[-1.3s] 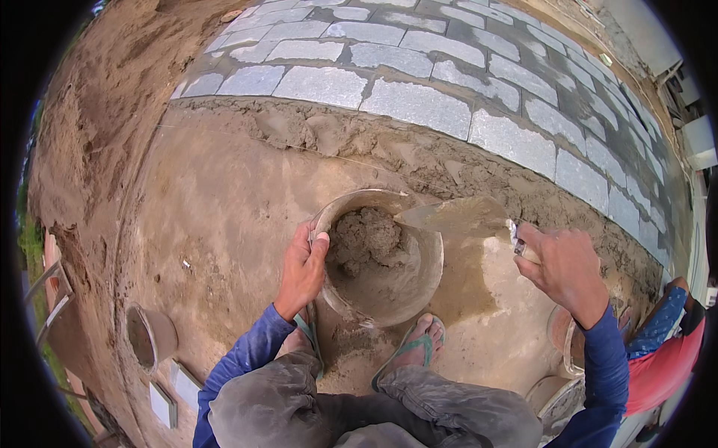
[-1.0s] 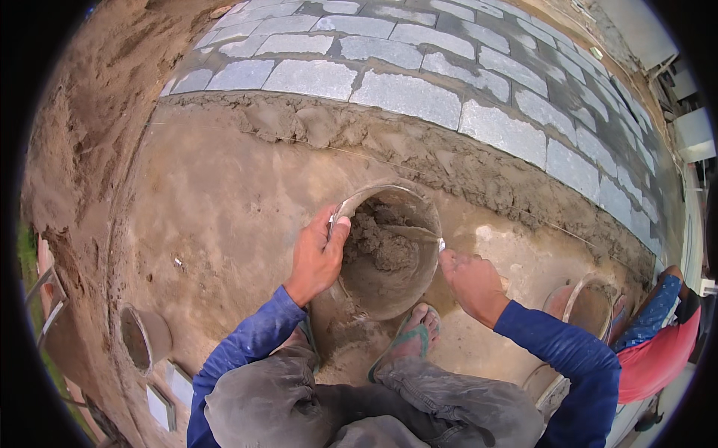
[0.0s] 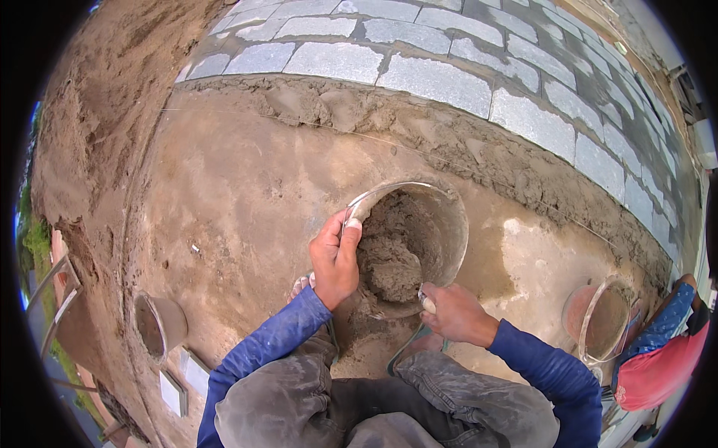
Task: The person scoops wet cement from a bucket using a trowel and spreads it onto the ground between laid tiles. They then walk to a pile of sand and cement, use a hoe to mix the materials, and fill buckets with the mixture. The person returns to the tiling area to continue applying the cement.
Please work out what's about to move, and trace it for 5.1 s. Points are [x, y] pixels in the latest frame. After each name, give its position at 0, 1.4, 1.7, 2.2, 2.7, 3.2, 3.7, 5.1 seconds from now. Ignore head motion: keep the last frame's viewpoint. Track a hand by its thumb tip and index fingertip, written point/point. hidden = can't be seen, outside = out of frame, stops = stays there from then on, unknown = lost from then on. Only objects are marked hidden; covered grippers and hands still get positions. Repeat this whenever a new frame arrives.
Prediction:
pointed trowel with wooden handle: [411, 286] [406, 93] [415, 113] [395, 111] [486, 152] [507, 160] [359, 165] [348, 247]
cement-coated bucket with pink bottom: [402, 249] [333, 252] [335, 250] [337, 248] [331, 246] [351, 237] [316, 212] [315, 221]
left hand: [354, 224]/[357, 210] [264, 263]/[271, 255] [264, 260]/[273, 252] [265, 255]/[274, 246] [258, 252]/[266, 244] [277, 224]/[288, 218] [259, 193]/[266, 184] [265, 228]/[267, 214]
right hand: [429, 315]/[430, 300] [428, 119]/[442, 113] [433, 115]/[453, 129] [416, 109]/[439, 122] [503, 163]/[519, 178] [526, 173]/[535, 178] [389, 190]/[395, 182] [364, 264]/[376, 261]

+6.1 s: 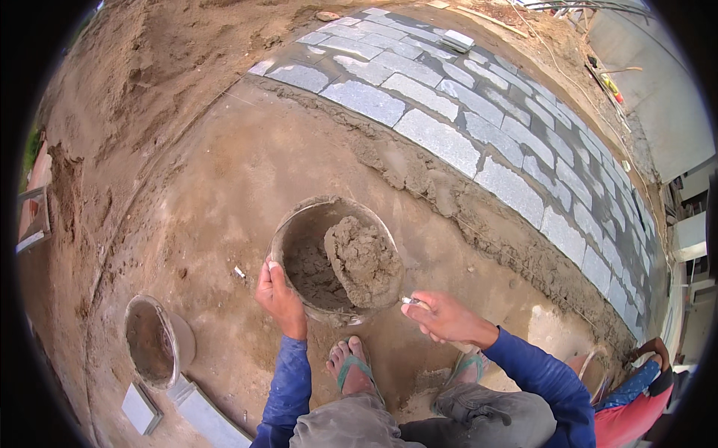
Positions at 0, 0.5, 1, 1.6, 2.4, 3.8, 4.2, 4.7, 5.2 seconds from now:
pointed trowel with wooden handle: [376, 274] [375, 133] [366, 131] [330, 194] [345, 235] [315, 300] [310, 296] [327, 271] [347, 127]
cement-coated bucket with pink bottom: [334, 260] [300, 245] [309, 239] [300, 249] [316, 237] [301, 262] [299, 258] [309, 245] [293, 241]
left hand: [272, 264]/[278, 252] [248, 254]/[248, 242] [259, 245]/[257, 239] [243, 241]/[243, 235] [277, 202]/[278, 202] [250, 261]/[251, 253] [252, 273]/[248, 261] [259, 252]/[257, 240] [244, 245]/[246, 238]
right hand: [408, 307]/[418, 321] [389, 145]/[399, 146] [377, 136]/[387, 146] [371, 207]/[372, 194] [371, 248]/[369, 237] [343, 321]/[341, 312] [341, 325]/[340, 311] [362, 301]/[364, 290] [358, 138]/[368, 138]

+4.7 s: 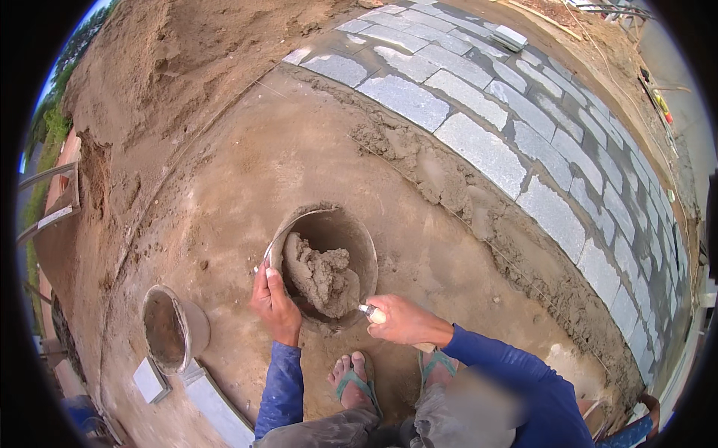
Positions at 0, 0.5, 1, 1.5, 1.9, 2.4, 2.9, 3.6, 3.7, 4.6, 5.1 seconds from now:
pointed trowel with wooden handle: [340, 292] [379, 131] [353, 82] [303, 226] [308, 240] [312, 250] [318, 263] [342, 254] [346, 225] [361, 242] [339, 294]
cement-coated bucket with pink bottom: [323, 265] [307, 259] [296, 256] [304, 257] [293, 270] [308, 260] [298, 265] [306, 262] [316, 263] [324, 274] [325, 278]
left hand: [269, 271]/[270, 255] [256, 259]/[260, 249] [240, 244]/[249, 238] [251, 234]/[256, 228] [240, 240]/[244, 232] [260, 228]/[265, 221] [250, 228]/[255, 227] [261, 226]/[265, 222] [275, 230]/[278, 222] [303, 247]/[302, 237] [273, 267]/[277, 256]
right hand: [371, 329]/[377, 316] [391, 145]/[402, 146] [384, 107]/[387, 99] [328, 252]/[327, 239] [338, 263]/[337, 248] [340, 275]/[339, 267] [353, 274]/[354, 265] [369, 273]/[371, 264] [370, 261]/[371, 252] [377, 267]/[380, 267] [371, 320]/[371, 319]

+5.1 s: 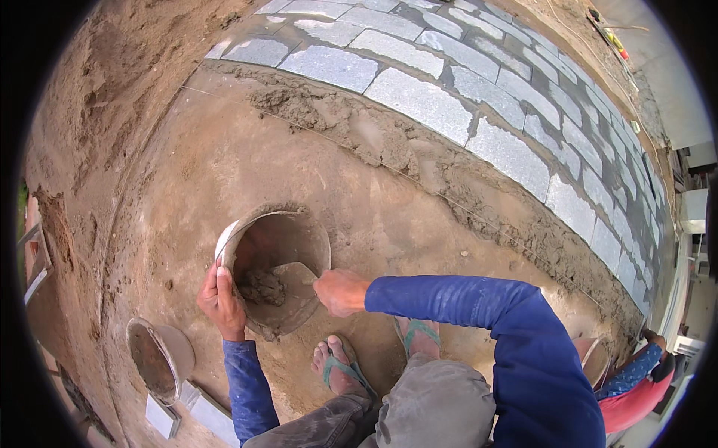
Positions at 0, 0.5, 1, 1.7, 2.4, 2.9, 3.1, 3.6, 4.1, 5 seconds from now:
pointed trowel with wooden handle: [296, 281] [280, 289] [266, 291] [300, 86] [293, 88] [318, 100] [324, 110] [307, 102] [362, 74] [359, 380]
cement-coated bucket with pink bottom: [274, 269] [262, 273] [237, 270] [220, 281] [222, 266] [225, 264] [218, 268] [218, 267] [224, 284] [226, 285]
left hand: [220, 271]/[223, 257] [213, 287]/[210, 272] [188, 298]/[191, 283] [188, 319]/[195, 307] [181, 307]/[191, 297] [184, 303]/[196, 297] [180, 303]/[191, 298] [186, 307]/[192, 295] [227, 350]/[216, 342] [185, 386]/[210, 387]
right hand: [334, 302]/[335, 300] [318, 316]/[318, 306] [317, 314]/[319, 305] [321, 94]/[334, 97] [306, 82]/[321, 94] [334, 95]/[345, 107] [330, 93]/[346, 105] [321, 93]/[338, 103] [369, 95]/[398, 104] [381, 422]/[388, 415]

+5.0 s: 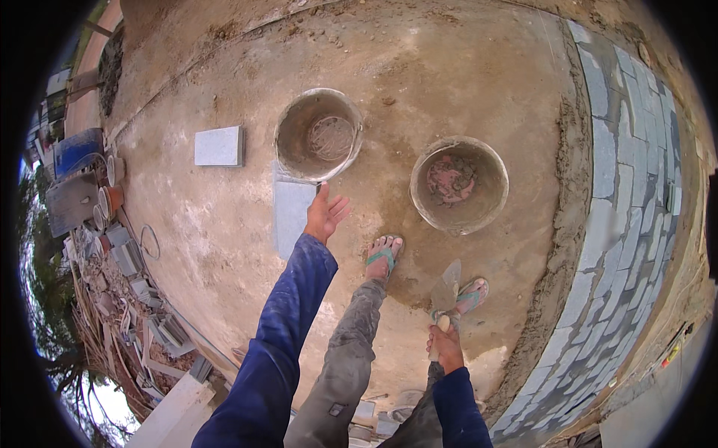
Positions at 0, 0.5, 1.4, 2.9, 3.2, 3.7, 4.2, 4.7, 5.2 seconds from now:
pointed trowel with wooden handle: [445, 296] [407, 314] [385, 367] hidden hidden hidden hidden hidden hidden
cement-coated bucket with pink bottom: [459, 185] [459, 185] [459, 185] hidden hidden [427, 282] hidden hidden hidden
pale cement-coated bucket with wire handle: [319, 134] [316, 137] [345, 250] [207, 292] [199, 313] [206, 328] [218, 354] [173, 337] [127, 284]
orange bucket with wire handle: hidden [464, 402] [464, 402] [484, 214] [449, 179] [448, 249] [305, 303] [171, 337] [114, 209]
left hand: [323, 183]/[328, 192] [295, 189]/[297, 182] [295, 292]/[300, 288] [174, 311]/[185, 309] [184, 339]/[191, 337] [205, 354]/[213, 351] [240, 370]/[235, 369] [190, 347]/[193, 348] [137, 288]/[141, 294]
right hand: [430, 324]/[435, 324] [383, 335]/[386, 339] [366, 367]/[363, 368] [461, 250]/[458, 249] [458, 222]/[462, 223] [464, 270]/[458, 269] [250, 281]/[262, 279] [164, 281]/[173, 281] [125, 227]/[128, 225]

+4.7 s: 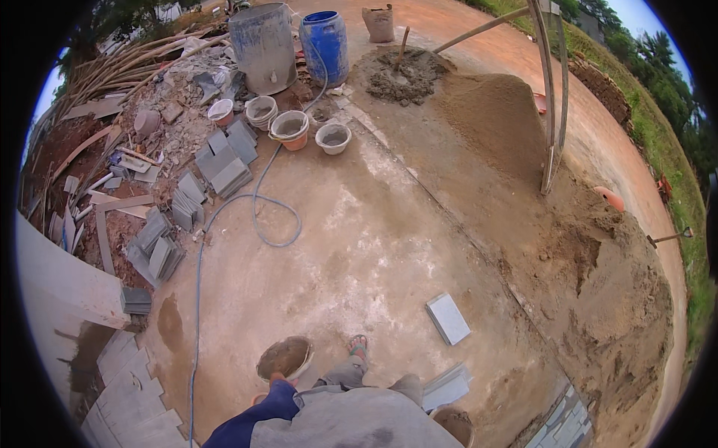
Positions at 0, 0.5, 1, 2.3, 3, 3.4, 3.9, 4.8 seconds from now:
cement-coated bucket with pink bottom: hidden hidden [429, 213] [412, 135] [423, 123] stops
pale cement-coated bucket with wire handle: [285, 361] [278, 253] [299, 178] [440, 96] stops
orange bucket with wire handle: [451, 426] [441, 297] [451, 194] [431, 119] [459, 115] [453, 112] stops
left hand: [301, 388]/[288, 382] [290, 278]/[276, 277] [299, 193]/[289, 195] [426, 92]/[425, 94] [407, 64]/[405, 73] [403, 32]/[405, 39] [380, 47]/[379, 51] [383, 39]/[380, 42]
right hand: [458, 395]/[456, 397] [438, 320]/[440, 323] [442, 215]/[445, 218] [414, 130]/[414, 135] [446, 131]/[445, 136] [426, 114]/[428, 121] [395, 62]/[394, 68] [404, 72]/[404, 73]

